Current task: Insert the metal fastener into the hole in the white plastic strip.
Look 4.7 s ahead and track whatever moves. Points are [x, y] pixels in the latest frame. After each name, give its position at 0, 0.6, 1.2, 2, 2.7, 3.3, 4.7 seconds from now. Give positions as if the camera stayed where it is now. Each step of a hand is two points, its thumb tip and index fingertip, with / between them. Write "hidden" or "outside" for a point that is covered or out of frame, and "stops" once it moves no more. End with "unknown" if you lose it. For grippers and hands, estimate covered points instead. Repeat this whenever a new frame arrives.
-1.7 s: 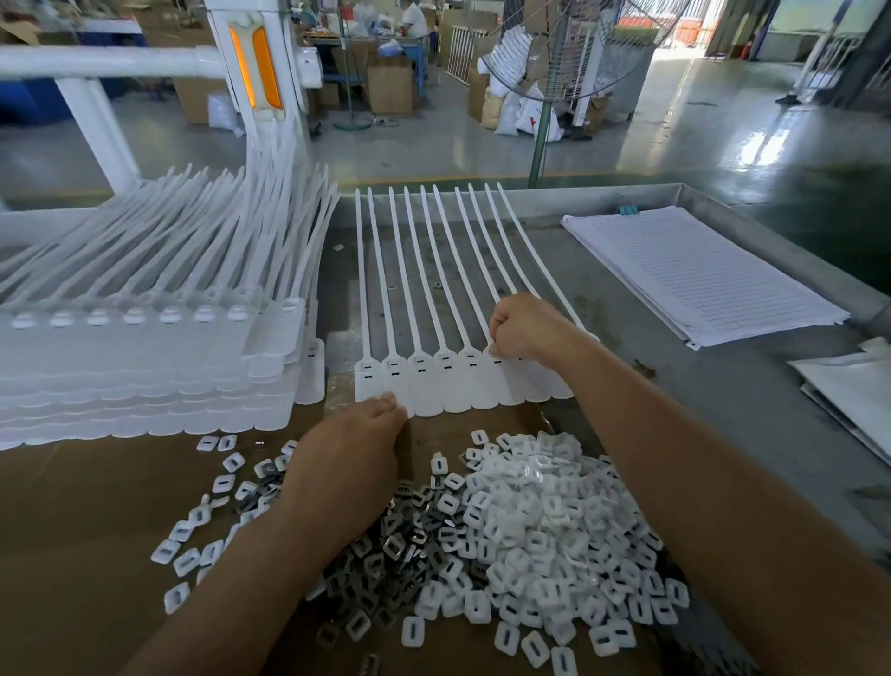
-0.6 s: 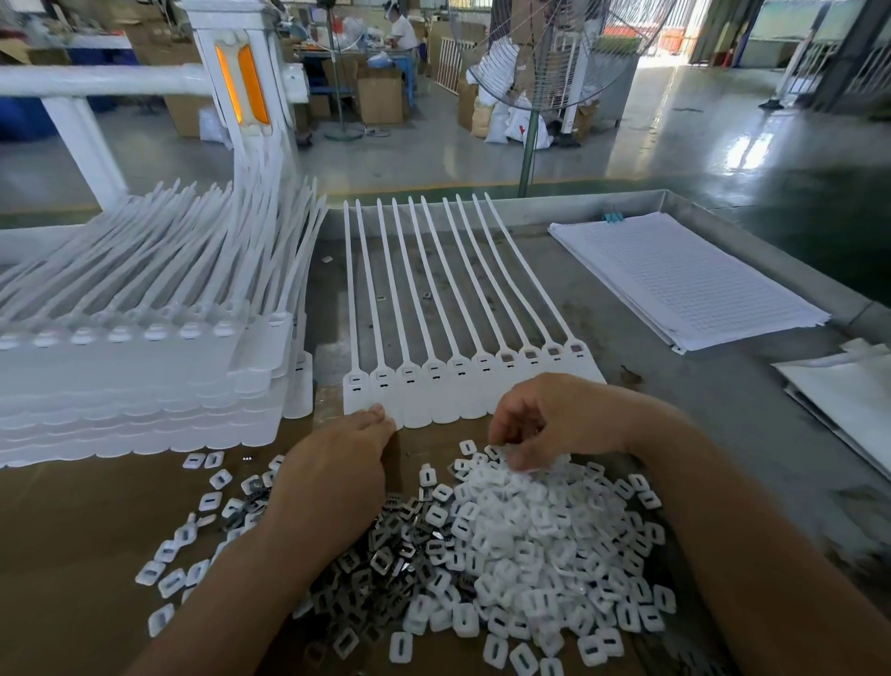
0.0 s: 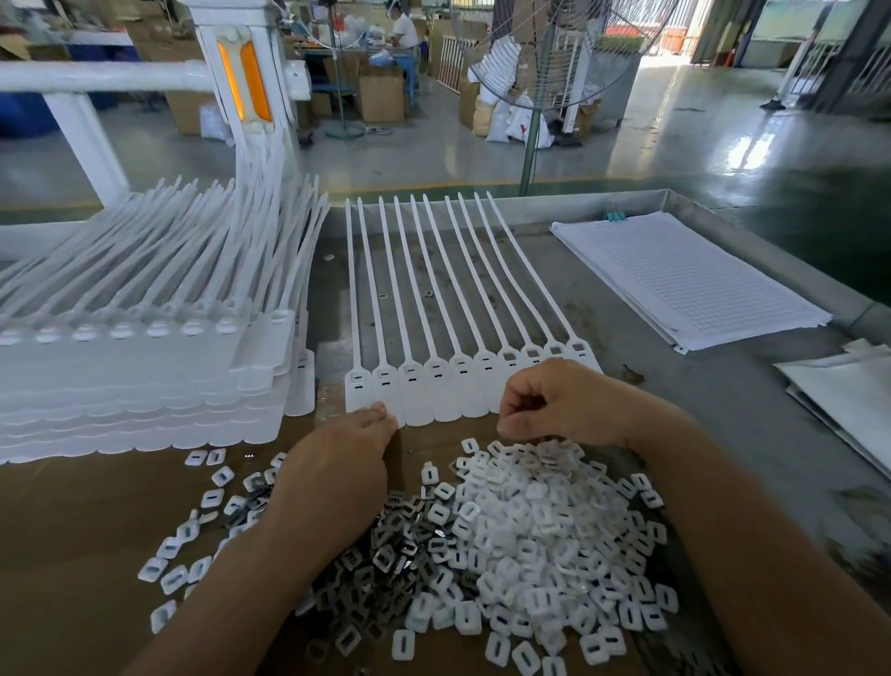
small white plastic fastener: [503, 431] [532, 342] [505, 354] stops
small white plastic fastener: hidden hidden hidden hidden hidden [545, 437] [530, 349]
right hand: [487, 428]/[497, 430] [532, 343]/[529, 336] [505, 347]/[495, 351] [502, 353]/[502, 344] [547, 422]/[540, 410] [527, 430]/[523, 435] [530, 343]/[525, 346]

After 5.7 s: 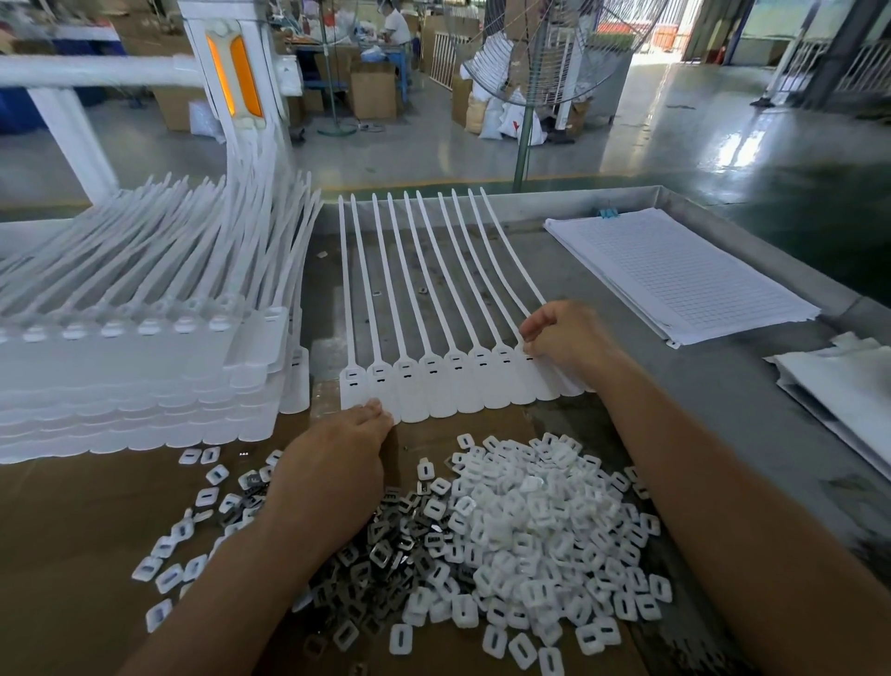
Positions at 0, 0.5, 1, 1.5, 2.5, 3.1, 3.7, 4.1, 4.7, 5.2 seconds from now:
small white plastic fastener: hidden hidden [545, 451] [534, 406] [560, 333] [545, 347] stops
left hand: [373, 428]/[401, 378] [362, 429]/[394, 381] [356, 423]/[388, 386] [359, 421]/[387, 382] [362, 423]/[391, 385] [364, 424]/[390, 386] [359, 426]/[387, 399] [360, 421]/[389, 385] stops
right hand: [522, 343]/[518, 334] [538, 346]/[531, 331] [539, 465]/[524, 446] [524, 409]/[526, 410] [559, 328]/[557, 325] [545, 341]/[539, 349] [542, 341]/[543, 345] [543, 340]/[539, 345] [539, 346]/[539, 331] [545, 346]/[541, 339]

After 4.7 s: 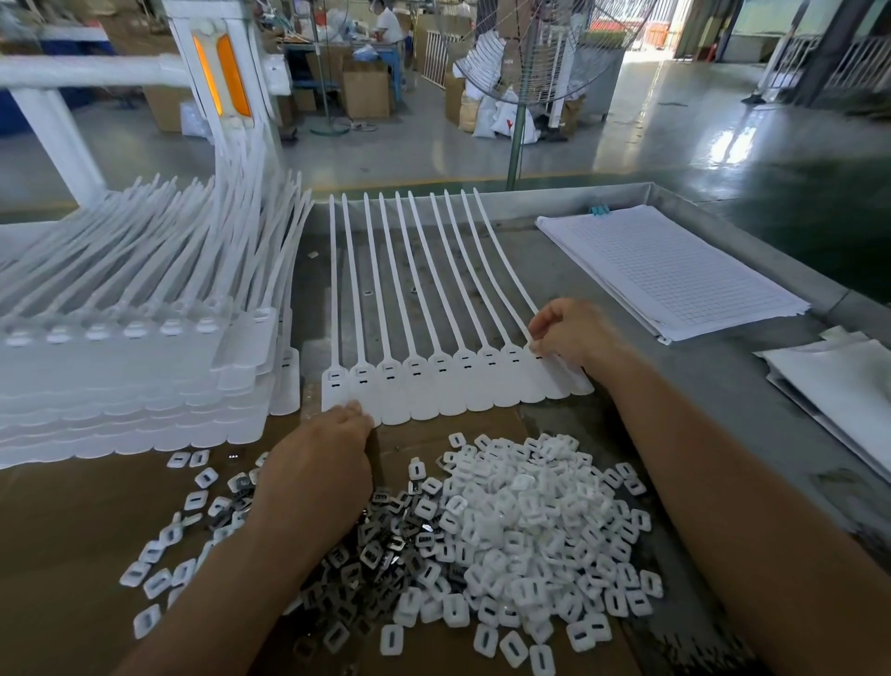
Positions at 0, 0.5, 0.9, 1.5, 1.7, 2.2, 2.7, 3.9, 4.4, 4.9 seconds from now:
small white plastic fastener: hidden hidden hidden [506, 422] [506, 420] [494, 416] [562, 327] [554, 343] [558, 346] [559, 330]
left hand: [354, 426]/[380, 387] [354, 424]/[381, 383] [353, 426]/[378, 383] [352, 427]/[378, 383] [349, 429]/[377, 385] [350, 427]/[378, 387] [351, 427]/[377, 385] [353, 427]/[378, 384] [349, 432]/[376, 408] [352, 425]/[381, 387]
right hand: [529, 346]/[529, 332] [535, 347]/[530, 340] [506, 468]/[492, 446] [501, 430]/[491, 428] [498, 419]/[491, 420] [494, 438]/[476, 426] [563, 318]/[561, 321] [556, 347]/[550, 340] [553, 344]/[550, 334] [562, 360]/[568, 347]

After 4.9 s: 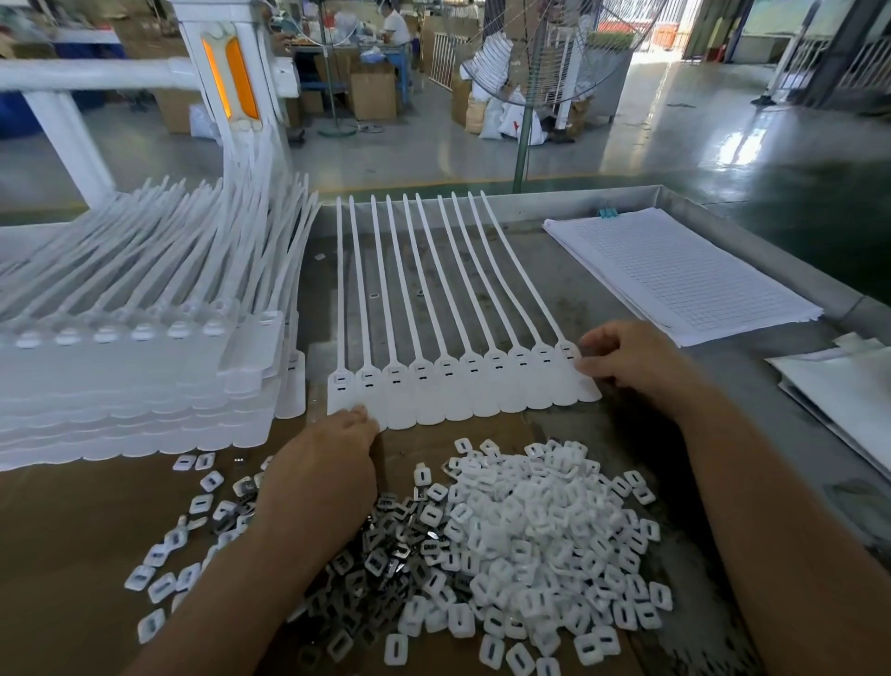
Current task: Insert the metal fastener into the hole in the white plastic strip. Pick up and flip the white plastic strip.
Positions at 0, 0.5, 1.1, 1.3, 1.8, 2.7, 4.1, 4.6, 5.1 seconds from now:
white plastic seal-tie strip: [434, 354] [435, 349] [449, 332] [451, 331] [450, 318] [442, 315] stops
white plastic seal-tie strip: [100, 334] [100, 334] [100, 334] [100, 334] [100, 334] [92, 336] [472, 324] [477, 318] [462, 305]
left hand: [357, 429]/[386, 391] [345, 427]/[363, 437] [388, 418]/[371, 377] [386, 417]/[367, 376] [332, 391]/[346, 359] [193, 364]/[221, 385] [343, 404]/[349, 369] [379, 400]/[360, 380] [353, 396]/[353, 369]
right hand: [568, 364]/[574, 351] [568, 396]/[588, 387] [558, 343]/[556, 339] [489, 383]/[475, 380] [477, 397]/[465, 357] [477, 396]/[465, 358] [619, 255]/[538, 278] [609, 302]/[588, 289] [582, 308]/[567, 299]

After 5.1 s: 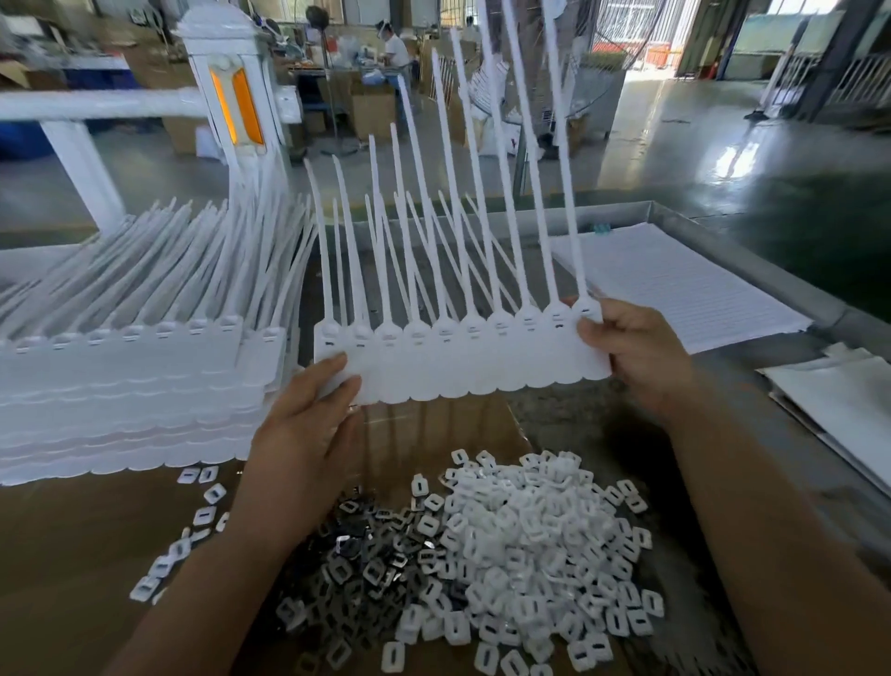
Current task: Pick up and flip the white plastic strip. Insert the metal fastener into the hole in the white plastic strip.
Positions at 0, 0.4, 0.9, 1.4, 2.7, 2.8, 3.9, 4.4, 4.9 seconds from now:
white plastic seal-tie strip: [457, 321] [454, 363] stops
small metal fastener: hidden hidden hidden hidden [390, 496] [401, 494] [358, 374] [356, 385] [358, 385]
left hand: [351, 410]/[351, 384] [353, 414]/[365, 393] [361, 422]/[378, 407] [371, 425]/[384, 402] [373, 426]/[386, 387] [373, 427]/[386, 388] [373, 434]/[391, 407] stops
right hand: [574, 323]/[559, 314] [555, 349]/[550, 339] [566, 358]/[571, 348] [572, 347]/[575, 338] [388, 485]/[392, 489] [402, 472]/[403, 481] [359, 370]/[353, 367] [358, 379]/[355, 378] [359, 377]/[360, 370]

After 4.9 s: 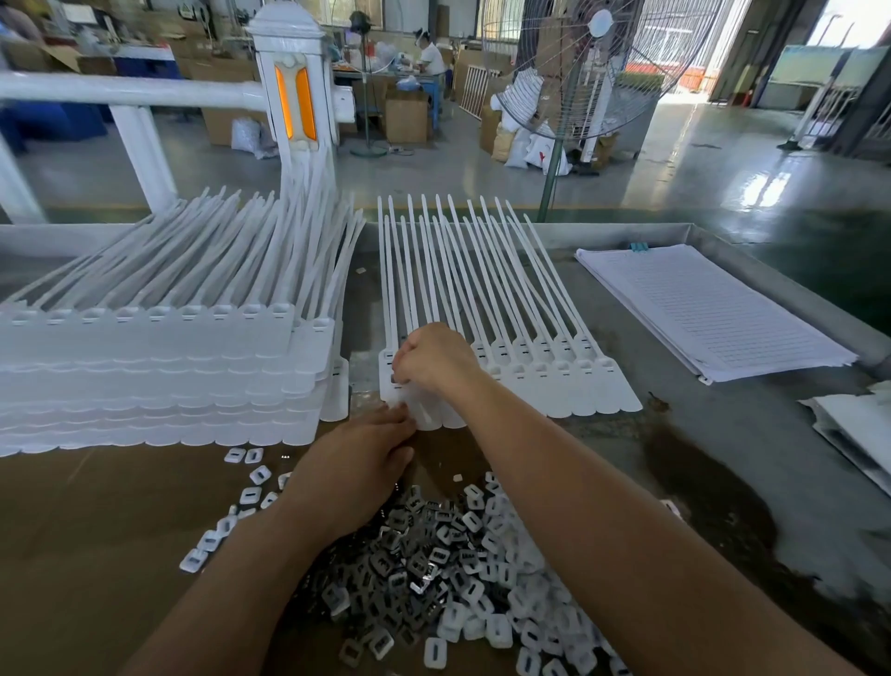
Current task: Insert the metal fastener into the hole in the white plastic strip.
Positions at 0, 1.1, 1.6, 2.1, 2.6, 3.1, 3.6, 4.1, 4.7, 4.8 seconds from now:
white plastic seal-tie strip: [500, 367] [498, 367] [498, 368] [499, 353] [518, 366] [516, 368] [516, 369] [497, 365] stops
small metal fastener: hidden [432, 509] [435, 489] [437, 406] [422, 366] stops
right hand: [398, 372]/[398, 365] [433, 512]/[423, 501] [426, 492]/[419, 486] [444, 399]/[424, 403] [433, 358]/[429, 359] [421, 366]/[422, 369] [425, 360]/[425, 364] [430, 460]/[417, 443] [418, 499]/[412, 491] [420, 489]/[415, 487]

